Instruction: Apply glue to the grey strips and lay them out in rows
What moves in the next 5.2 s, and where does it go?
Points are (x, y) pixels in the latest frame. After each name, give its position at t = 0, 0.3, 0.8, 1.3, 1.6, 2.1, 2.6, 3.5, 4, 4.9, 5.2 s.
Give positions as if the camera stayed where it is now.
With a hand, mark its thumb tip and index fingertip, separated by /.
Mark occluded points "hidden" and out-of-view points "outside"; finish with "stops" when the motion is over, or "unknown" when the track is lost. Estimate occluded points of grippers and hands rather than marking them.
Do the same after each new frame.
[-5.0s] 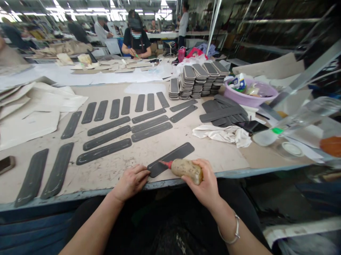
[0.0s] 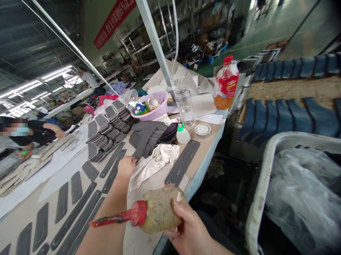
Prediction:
glue bottle with red nozzle: (156, 210) (155, 212) (151, 215) (151, 211) (150, 211) (141, 232) outside outside (125, 249) outside outside
grey strip: hidden hidden hidden (138, 146) (136, 148) outside outside outside outside outside outside
left hand: (135, 159)/(135, 160) (135, 159)/(134, 161) (132, 160)/(131, 156) (134, 161)/(134, 162) (128, 163)/(127, 164) outside outside outside outside outside outside
right hand: (175, 203)/(168, 192) (173, 205)/(167, 193) (168, 210)/(165, 196) (168, 206)/(166, 193) (167, 207)/(165, 192) (148, 235)/(154, 206) outside outside outside/(129, 236) outside outside

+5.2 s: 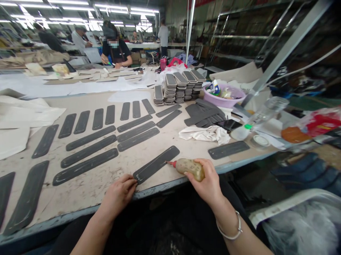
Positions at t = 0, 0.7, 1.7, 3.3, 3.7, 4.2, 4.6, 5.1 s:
glue bottle with red nozzle: (188, 168) (177, 168) (191, 163) (214, 152) (233, 149) (228, 148) (229, 148) (203, 157)
grey strip: (156, 164) (155, 163) (157, 163) (85, 183) stops
grey strip: hidden hidden hidden hidden (200, 117) (199, 117) (197, 120) (164, 160)
left hand: (136, 183)/(137, 184) (137, 182)/(137, 184) (132, 185)/(133, 187) (132, 142)/(130, 144) (187, 122)/(185, 123) (188, 122)/(186, 123) (183, 125)/(181, 126) (145, 176)/(144, 177)
right hand: (189, 171)/(194, 161) (177, 173)/(181, 162) (189, 165)/(198, 154) (224, 154)/(222, 150) (244, 153)/(237, 153) (240, 151)/(233, 151) (241, 152)/(235, 151) (209, 160)/(213, 153)

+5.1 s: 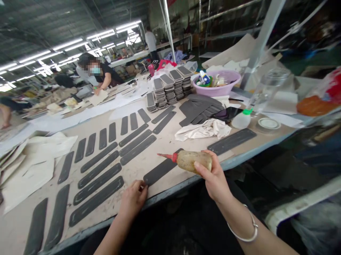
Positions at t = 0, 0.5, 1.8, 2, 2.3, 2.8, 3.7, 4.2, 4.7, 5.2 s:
glue bottle with red nozzle: (192, 161) (163, 181) (179, 171) (164, 182) (162, 185) (191, 169) (189, 168) (189, 168) (176, 173) (197, 155)
grey strip: (163, 168) (170, 165) (169, 167) (170, 165) (170, 165) (167, 166) (168, 165) (167, 166) (164, 167) (163, 167)
right hand: (197, 164)/(203, 154) (165, 188)/(168, 174) (180, 176)/(184, 164) (165, 189)/(168, 175) (163, 192)/(164, 177) (191, 172)/(196, 161) (189, 173)/(194, 162) (189, 173)/(193, 161) (178, 179)/(180, 165) (197, 159)/(203, 149)

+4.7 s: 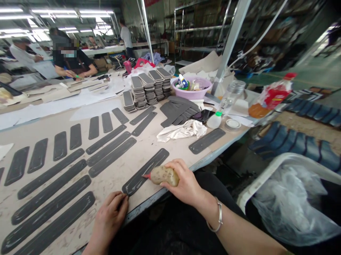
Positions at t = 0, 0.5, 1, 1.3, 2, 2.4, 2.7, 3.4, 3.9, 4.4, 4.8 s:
glue bottle with red nozzle: (163, 176) (182, 155) (182, 162) (185, 159) (188, 157) (204, 146) (204, 145) (195, 152) (164, 179) (147, 196) (169, 175)
grey strip: (146, 171) (145, 171) (145, 171) (129, 165) (128, 162) stops
grey strip: hidden hidden hidden hidden hidden hidden (173, 117) (156, 163) (150, 173) (150, 173) (149, 176)
left hand: (128, 199)/(127, 197) (128, 199)/(127, 197) (127, 198)/(126, 198) (109, 189)/(108, 191) unknown
right hand: (164, 182)/(166, 167) (182, 159)/(187, 149) (183, 166)/(190, 152) (186, 163)/(193, 150) (190, 160)/(196, 148) (211, 147)/(213, 143) (212, 146)/(213, 142) (200, 153)/(204, 145) (166, 185)/(172, 168) (151, 204)/(151, 187) (170, 179)/(173, 167)

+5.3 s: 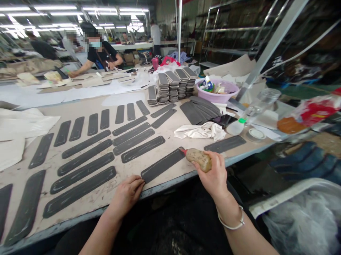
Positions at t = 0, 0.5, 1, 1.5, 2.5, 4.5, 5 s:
glue bottle with red nozzle: (198, 159) (166, 180) (190, 170) (182, 173) (204, 160) (202, 157) (217, 153)
right hand: (196, 163)/(204, 153) (166, 188)/(169, 172) (190, 174)/(196, 163) (182, 178)/(188, 166) (203, 162)/(212, 153) (211, 159)/(215, 151) (226, 156)/(226, 150)

